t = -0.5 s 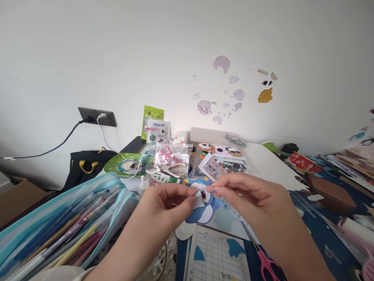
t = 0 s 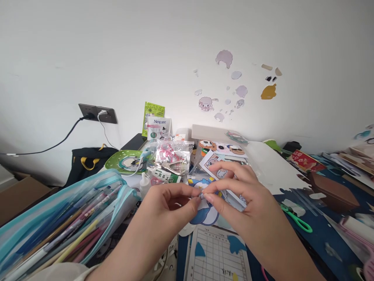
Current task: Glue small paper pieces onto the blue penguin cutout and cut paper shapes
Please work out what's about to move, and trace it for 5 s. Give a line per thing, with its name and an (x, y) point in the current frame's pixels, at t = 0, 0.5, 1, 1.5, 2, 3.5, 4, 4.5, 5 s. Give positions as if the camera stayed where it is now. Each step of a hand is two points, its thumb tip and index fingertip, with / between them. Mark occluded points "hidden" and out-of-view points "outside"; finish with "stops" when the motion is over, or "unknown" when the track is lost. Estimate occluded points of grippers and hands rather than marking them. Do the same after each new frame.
blue penguin cutout: (203, 197) (203, 199) (203, 198) (202, 198) (206, 203) (206, 207) (206, 208) (208, 205) (208, 208)
left hand: (209, 199)/(207, 201) (209, 202)/(206, 200) (209, 202)/(207, 200) (211, 198)/(208, 199) (208, 203)/(206, 205) (212, 205)/(208, 206) (210, 202)/(207, 212) (210, 203)/(207, 211) (212, 201)/(211, 212)
right hand: (211, 187)/(203, 198) (213, 186)/(205, 197) (214, 186)/(207, 197) (213, 187)/(207, 197) (217, 183)/(208, 189) (208, 188)/(208, 203) (207, 187)/(208, 203) (213, 200)/(221, 212) (208, 197)/(213, 205)

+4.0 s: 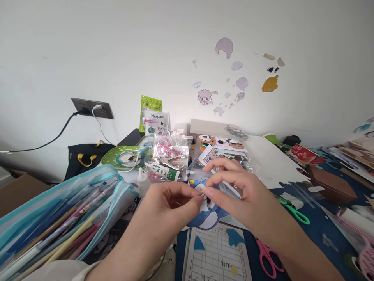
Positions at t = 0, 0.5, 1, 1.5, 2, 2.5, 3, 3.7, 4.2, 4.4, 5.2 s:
blue penguin cutout: (205, 203) (206, 200) (207, 203) (208, 198) (218, 215) (221, 228) (217, 221) (210, 229) (210, 227) (209, 219) (198, 200)
white paper scrap with curved blue strip: (203, 202) (203, 201) (204, 201) (204, 200) (213, 216) (219, 229) (234, 226) (239, 236) (243, 232) (245, 230) (232, 272)
left hand: (209, 197)/(206, 208) (209, 198)/(205, 206) (211, 196)/(210, 208) (211, 194)/(210, 206) (218, 211)/(213, 225) (224, 226)/(218, 239) (218, 229)/(217, 221) (204, 230)/(212, 222) (208, 229)/(209, 218) (210, 221)/(205, 206) (198, 205)/(195, 193)
right hand: (205, 182)/(207, 198) (212, 195)/(220, 207) (207, 192)/(212, 200) (208, 191)/(205, 178) (241, 194)/(233, 196) (225, 217)/(218, 221) (237, 221)/(238, 224) (237, 231)/(238, 235) (244, 227)/(243, 230) (246, 223)/(242, 224) (232, 256)/(232, 270)

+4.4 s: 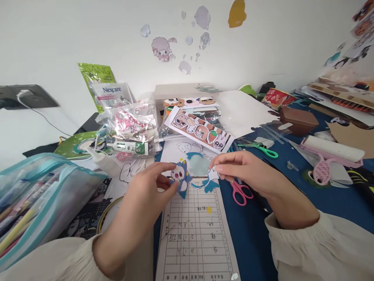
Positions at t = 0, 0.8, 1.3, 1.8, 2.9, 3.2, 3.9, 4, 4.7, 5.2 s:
blue penguin cutout: (179, 177) (159, 162) (163, 155) (166, 154) (168, 156) (169, 156) (165, 154) stops
white paper scrap with curved blue strip: (213, 176) (200, 214) (180, 183) (187, 170) (180, 175) (180, 175) (182, 170) (183, 168) (181, 165) (179, 165)
left hand: (179, 178)/(176, 167) (156, 166)/(158, 156) (165, 150)/(161, 143) (167, 155)/(165, 148) (167, 161)/(169, 153) (165, 164)/(169, 159) (167, 165)/(177, 166) (166, 165)/(176, 167) stops
right hand: (212, 169)/(211, 172) (200, 201)/(200, 211) (182, 174)/(186, 183) (191, 160)/(188, 170) (183, 168)/(179, 175) (184, 168)/(181, 175) (185, 162)/(183, 169) (185, 160)/(184, 168) (182, 157)/(186, 166) (180, 156)/(185, 165)

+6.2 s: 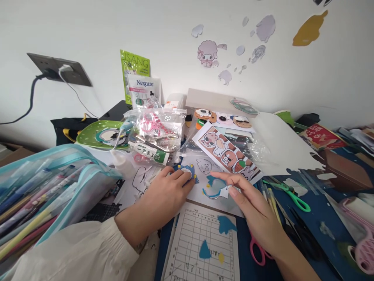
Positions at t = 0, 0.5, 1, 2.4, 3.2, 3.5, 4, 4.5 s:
white paper scrap with curved blue strip: (223, 192) (231, 186) (232, 184) (191, 252) (192, 255) (192, 251) (193, 249) (194, 255)
left hand: (186, 187)/(194, 182) (190, 185)/(196, 179) (193, 196)/(199, 185) (195, 252)/(191, 252) (193, 250)/(192, 263) (192, 248)/(188, 260) (195, 246)/(188, 250) (196, 251)/(187, 256)
right hand: (229, 185)/(225, 192) (237, 178)/(229, 183) (239, 178)/(229, 180) (196, 238)/(203, 252) (196, 234)/(202, 249) (195, 232)/(200, 247) (195, 230)/(197, 243) (226, 257)/(224, 266)

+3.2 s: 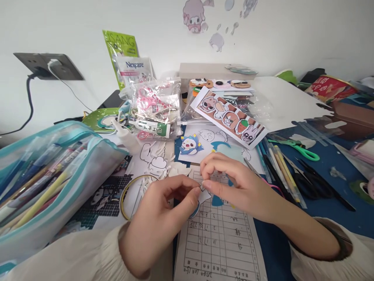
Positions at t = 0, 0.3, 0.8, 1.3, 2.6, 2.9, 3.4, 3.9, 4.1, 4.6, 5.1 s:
white paper scrap with curved blue strip: (203, 195) (203, 194) (204, 195) (206, 200) (204, 206) (200, 210) (205, 206) (206, 210) (205, 205) (202, 201) (205, 197)
small yellow paper piece: hidden hidden hidden (234, 204) (206, 190) (204, 192) (208, 190) (210, 194) (214, 194) (216, 195) (212, 193)
blue triangular paper piece: (217, 201) (217, 201) (217, 201) (217, 201) hidden hidden hidden hidden (211, 198) (208, 200) (208, 197)
left hand: (203, 190)/(204, 202) (202, 191)/(200, 203) (205, 191)/(200, 199) (207, 194)/(199, 203) (208, 197)/(205, 204) (209, 195)/(208, 199) (207, 200)/(210, 206) (210, 199)/(210, 205) (209, 196)/(207, 200) (202, 202)/(201, 201) (208, 200)/(206, 194)
right hand: (204, 180)/(211, 188) (204, 180)/(210, 189) (204, 180)/(207, 188) (237, 202)/(236, 208) (219, 203)/(198, 205) (225, 220)/(195, 209) (211, 193)/(207, 203) (211, 198)/(207, 191) (213, 195)/(211, 192) (216, 194)/(217, 201) (212, 194)/(209, 201)

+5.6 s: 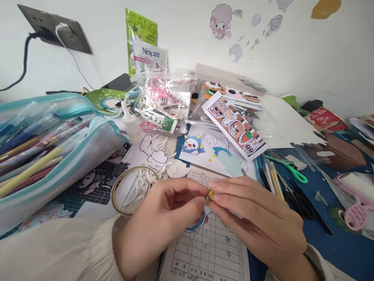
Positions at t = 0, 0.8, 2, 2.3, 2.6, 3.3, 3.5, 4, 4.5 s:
white paper scrap with curved blue strip: (206, 209) (208, 209) (206, 210) (188, 206) stops
small yellow paper piece: (211, 194) (209, 196) (216, 198) (215, 194) (209, 195) (211, 202) stops
blue triangular paper piece: (208, 198) hidden (212, 206) (212, 205) (213, 206) (213, 209) (213, 210) (216, 209) (218, 209)
left hand: (214, 204)/(213, 202) (214, 203)/(214, 209) (206, 209)/(209, 209) (203, 200)/(212, 196) (211, 199)/(216, 207) (212, 207)/(215, 211) (212, 207)/(216, 212) (209, 200)/(217, 213) (214, 203)/(218, 215)
right hand: (212, 198)/(207, 204) (215, 194)/(207, 198) (215, 195)/(219, 203) (214, 190)/(217, 198) (208, 192)/(211, 198) (211, 200)/(202, 200) (210, 200)/(200, 198) (212, 199)/(202, 198) (213, 199)/(205, 197)

